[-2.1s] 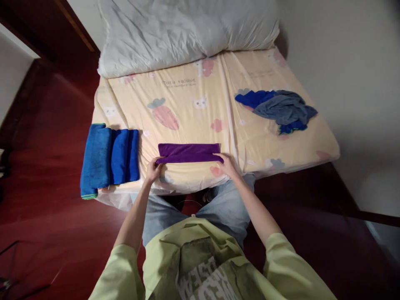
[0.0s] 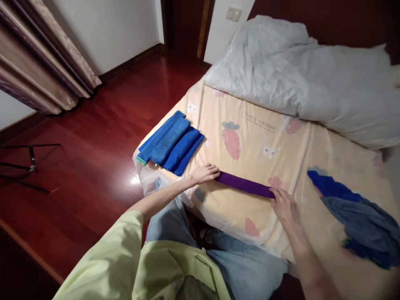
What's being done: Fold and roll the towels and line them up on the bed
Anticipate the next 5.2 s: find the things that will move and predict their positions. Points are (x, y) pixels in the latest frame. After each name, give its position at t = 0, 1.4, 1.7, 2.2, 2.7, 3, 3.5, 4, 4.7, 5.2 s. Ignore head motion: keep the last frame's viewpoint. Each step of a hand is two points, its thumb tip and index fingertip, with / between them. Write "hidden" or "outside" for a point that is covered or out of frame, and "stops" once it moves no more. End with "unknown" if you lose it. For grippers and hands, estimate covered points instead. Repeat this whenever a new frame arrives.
purple towel: (246, 185) (156, 135) (159, 132) stops
gray-blue towel: (366, 223) (366, 223) (366, 223) (366, 223) (366, 223) (365, 209) (344, 207) (246, 215) (236, 226) (197, 238)
left hand: (216, 172)/(217, 172) (136, 162)/(144, 149) (135, 160)/(140, 145) (236, 206)/(237, 207) (248, 203)/(246, 201) (249, 203)/(248, 201) (244, 204)/(244, 201) (253, 206)/(250, 209) (225, 241)/(229, 239) (166, 224)/(160, 215)
right hand: (271, 198)/(263, 188) (181, 117)/(176, 111) (220, 167)/(215, 157) (262, 263)/(254, 258) (290, 261)/(285, 253) (369, 239)/(363, 230) (316, 216)/(308, 209) (230, 251)/(223, 243) (218, 270)/(208, 270) outside

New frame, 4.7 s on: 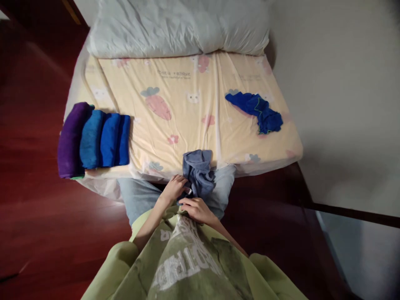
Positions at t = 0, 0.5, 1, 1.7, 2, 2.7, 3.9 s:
gray-blue towel: (198, 172) (170, 200) (151, 208) (153, 217) (151, 216) (189, 150) (204, 135)
left hand: (186, 187)/(189, 184) (110, 209)/(107, 207) (74, 226)/(61, 231) (72, 272)/(72, 255) (92, 272)/(89, 244) (42, 114)/(31, 116) (81, 103)/(71, 102)
right hand: (185, 207)/(180, 212) (195, 222)/(198, 217) (194, 217)/(192, 218) (218, 217)/(215, 217) (226, 200)/(220, 201) unknown

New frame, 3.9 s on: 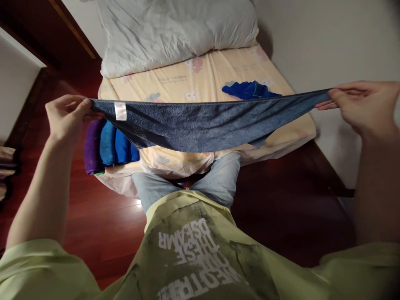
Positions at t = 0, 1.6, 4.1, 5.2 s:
gray-blue towel: (203, 125) (194, 123) stops
left hand: (96, 100)/(90, 103) (141, 151)/(141, 150) (146, 115)/(144, 112) (166, 113)/(160, 117)
right hand: (324, 91)/(323, 94) (257, 136)/(257, 134) (239, 105)/(239, 104) (222, 108)/(228, 105)

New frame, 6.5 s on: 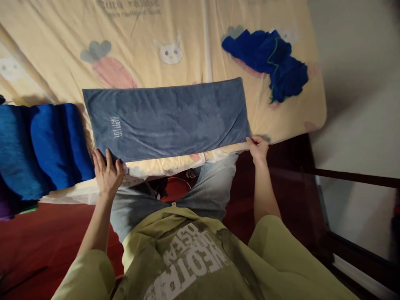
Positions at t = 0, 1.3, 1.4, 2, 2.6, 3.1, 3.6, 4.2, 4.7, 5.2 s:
left hand: (121, 162)/(108, 149) (129, 150)/(132, 143) (128, 141)/(124, 130) (116, 110)/(103, 99) (110, 101)/(97, 88) (120, 119)/(108, 108) (126, 167)/(119, 155) (124, 200)/(122, 191) (125, 200)/(125, 192) (125, 200)/(127, 193)
right hand: (247, 136)/(249, 138) (207, 128)/(214, 117) (206, 125)/(214, 115) (223, 86)/(229, 84) (236, 73)/(236, 72) (234, 110)/(235, 101) (243, 132)/(245, 129) (228, 136)/(232, 125) (216, 144)/(220, 136) (178, 166)/(178, 166)

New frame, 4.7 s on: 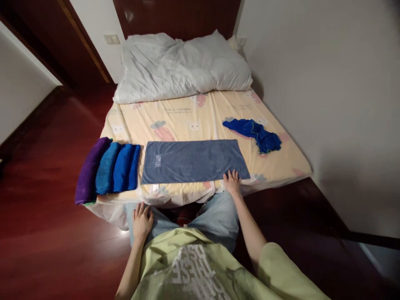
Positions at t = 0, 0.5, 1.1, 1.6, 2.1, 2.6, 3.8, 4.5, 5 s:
gray-blue towel: (194, 161) (194, 161) (194, 161) (200, 160) (198, 162) (198, 161) (202, 148) (205, 103) (214, 97)
left hand: (150, 212)/(150, 207) (150, 212)/(151, 208) (159, 197)/(162, 196) (192, 155)/(193, 149) (193, 142)/(194, 141) (195, 139)/(195, 139) (197, 104)/(194, 104) (150, 41)/(140, 38) (146, 38)/(139, 39)
right hand: (224, 176)/(227, 172) (196, 184)/(195, 188) (196, 182)/(195, 188) (196, 180)/(194, 188) (197, 180)/(194, 190) (199, 179)/(195, 183) (238, 163)/(237, 163) (304, 35)/(302, 39) (310, 37)/(319, 30)

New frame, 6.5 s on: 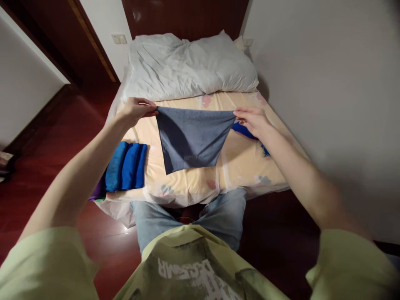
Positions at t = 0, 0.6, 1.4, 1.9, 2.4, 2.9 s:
gray-blue towel: (193, 137) (192, 135) (188, 165) (187, 169) stops
left hand: (158, 105)/(154, 105) (161, 152)/(159, 151) (164, 190)/(161, 191) (160, 194)/(157, 195) (161, 196)/(160, 198) (167, 156)/(165, 159)

